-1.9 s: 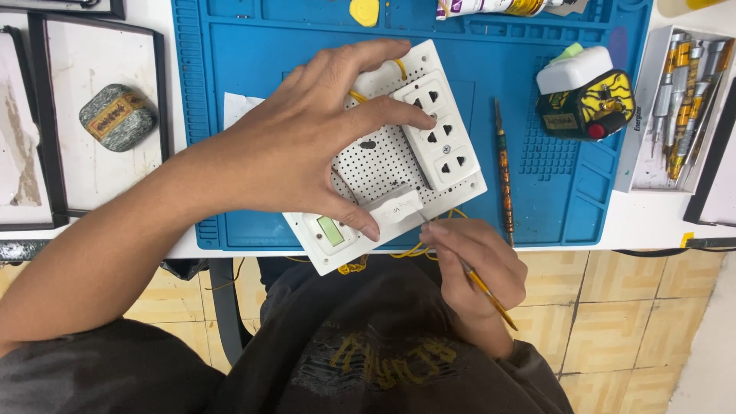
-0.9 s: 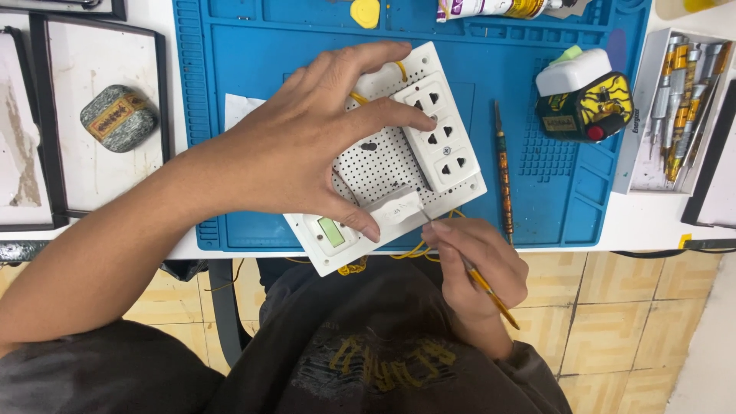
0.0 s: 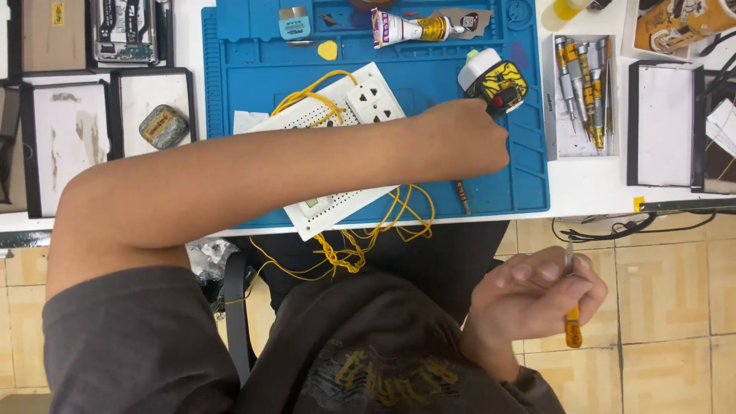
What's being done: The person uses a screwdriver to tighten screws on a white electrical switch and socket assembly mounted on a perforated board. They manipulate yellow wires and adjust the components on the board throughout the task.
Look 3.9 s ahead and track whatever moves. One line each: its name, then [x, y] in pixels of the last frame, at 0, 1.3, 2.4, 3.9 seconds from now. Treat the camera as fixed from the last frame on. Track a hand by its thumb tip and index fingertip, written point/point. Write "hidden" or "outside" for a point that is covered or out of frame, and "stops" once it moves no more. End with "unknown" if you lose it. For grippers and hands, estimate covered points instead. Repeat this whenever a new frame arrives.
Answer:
orange and black patterned screwdriver: [459, 187] [349, 65] [311, 69] [310, 66]
thin yellow-handled blade tool: [572, 299] [423, 198] [416, 197] [414, 205]
left hand: [467, 146]/[473, 155] [353, 98]/[341, 71] [339, 87]/[320, 50] [334, 80]/[314, 50]
right hand: [589, 283]/[577, 268] [395, 183]/[393, 177] [390, 180]/[386, 176] [394, 179]/[384, 178]

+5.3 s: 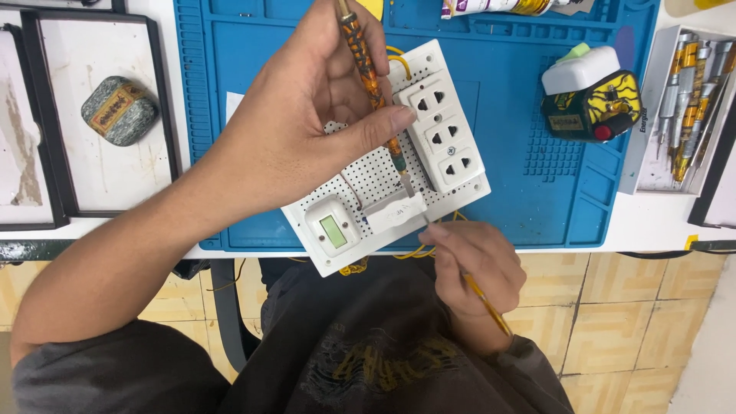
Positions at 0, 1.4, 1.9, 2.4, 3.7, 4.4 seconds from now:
orange and black patterned screwdriver: [373, 89] [371, 90] [371, 89] [375, 90] [355, 88] [358, 94]
left hand: [410, 118]/[385, 73] [408, 120]/[383, 74] [407, 117]/[383, 74] [409, 131]/[389, 93] [387, 115]/[366, 83] [400, 140]/[374, 110]

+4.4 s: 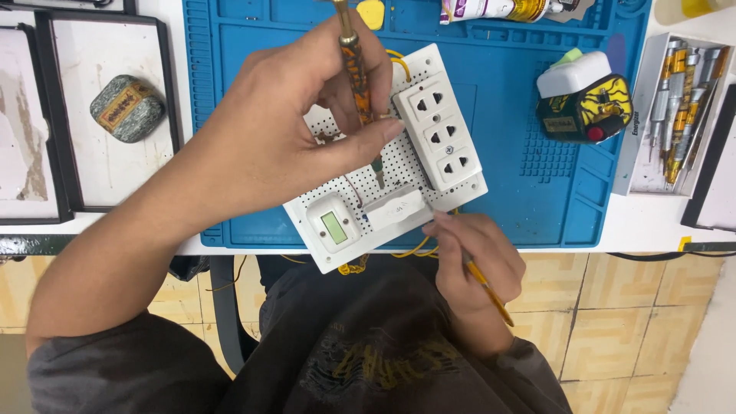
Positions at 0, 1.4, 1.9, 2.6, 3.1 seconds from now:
orange and black patterned screwdriver: [361, 90] [374, 102] [379, 102] [376, 122] [371, 143]
thin yellow-handled blade tool: [470, 265] [464, 273] [485, 272] [478, 291] [474, 312]
left hand: [401, 136]/[376, 105] [410, 146]/[373, 113] [414, 144]/[386, 110] [417, 166]/[396, 135] [406, 182]/[392, 146]
right hand: [445, 229]/[436, 218] [443, 233]/[434, 224] [449, 235]/[444, 223] [453, 250]/[446, 237] [451, 269]/[437, 265]

